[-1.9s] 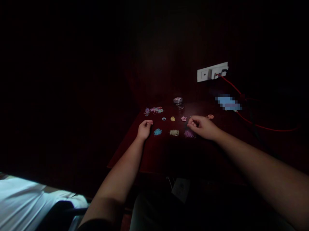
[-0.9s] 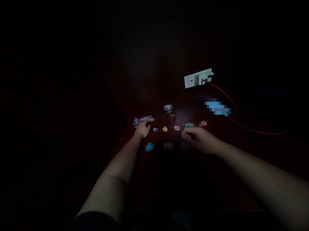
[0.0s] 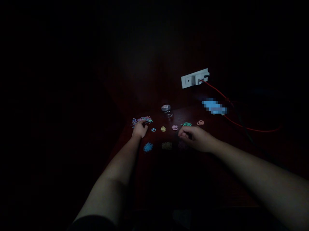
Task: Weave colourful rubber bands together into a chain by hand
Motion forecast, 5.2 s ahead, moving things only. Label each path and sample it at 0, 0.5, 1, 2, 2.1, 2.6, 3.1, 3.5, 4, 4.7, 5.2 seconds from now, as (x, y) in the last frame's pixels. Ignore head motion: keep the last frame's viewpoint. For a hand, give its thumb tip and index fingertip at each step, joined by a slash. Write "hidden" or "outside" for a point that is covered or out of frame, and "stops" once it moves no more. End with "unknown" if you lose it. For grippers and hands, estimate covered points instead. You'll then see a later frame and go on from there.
woven rubber band chain: (179, 136) (178, 137) (180, 135) (180, 134) (179, 133) (180, 131) stops
small rubber band: hidden hidden (144, 122) (140, 120) (154, 121) (178, 129) (180, 131) stops
left hand: (147, 125)/(146, 121) (147, 125)/(145, 121) (146, 122)/(145, 123) (140, 120)/(140, 120) (153, 121)/(153, 122) (177, 131)/(177, 131) (179, 133)/(180, 131) (180, 133)/(180, 131) (180, 132)/(180, 132) (177, 131)/(178, 131) (181, 133)/(179, 132)
right hand: (181, 138)/(181, 139) (181, 139)/(181, 140) (181, 137)/(182, 139) (181, 137)/(182, 138) (181, 135)/(181, 134) (182, 132)/(180, 129) (183, 133)/(183, 132) stops

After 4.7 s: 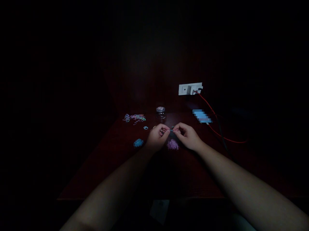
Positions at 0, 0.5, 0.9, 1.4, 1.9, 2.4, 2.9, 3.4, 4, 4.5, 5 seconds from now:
left hand: (169, 131)/(169, 131) (171, 133)/(170, 132) (172, 133)/(171, 132) (171, 132)/(170, 131) (170, 132)/(169, 131) (169, 131)/(170, 132) (169, 131)/(170, 134) (166, 130)/(167, 131) (135, 136)/(134, 137) (136, 140)/(137, 140) (129, 131)/(132, 134)

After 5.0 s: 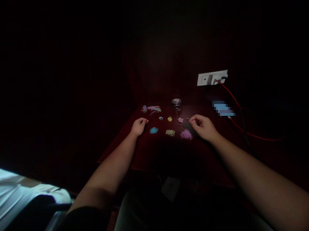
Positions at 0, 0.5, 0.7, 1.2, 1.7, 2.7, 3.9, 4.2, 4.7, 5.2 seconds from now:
small rubber band: hidden (151, 114) (151, 114) (165, 110) (184, 122) (188, 133) (185, 123) stops
left hand: (146, 120)/(148, 123) (150, 116)/(149, 114) (150, 115)/(149, 115) (163, 110)/(163, 113) (184, 123)/(183, 125) (187, 136)/(191, 135) (183, 126)/(184, 123) (184, 127)/(184, 124) (184, 126)/(184, 126) (184, 126)/(184, 126)
right hand: (189, 122)/(190, 124) (187, 123)/(187, 126) (187, 122)/(188, 125) (187, 122)/(187, 123) (187, 123)/(186, 124) (193, 117)/(193, 118) (187, 124)/(187, 125) stops

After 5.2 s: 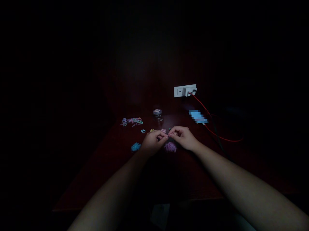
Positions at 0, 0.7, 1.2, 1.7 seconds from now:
left hand: (167, 138)/(167, 138) (166, 136)/(166, 137) (169, 140)/(168, 140) (169, 144)/(169, 144)

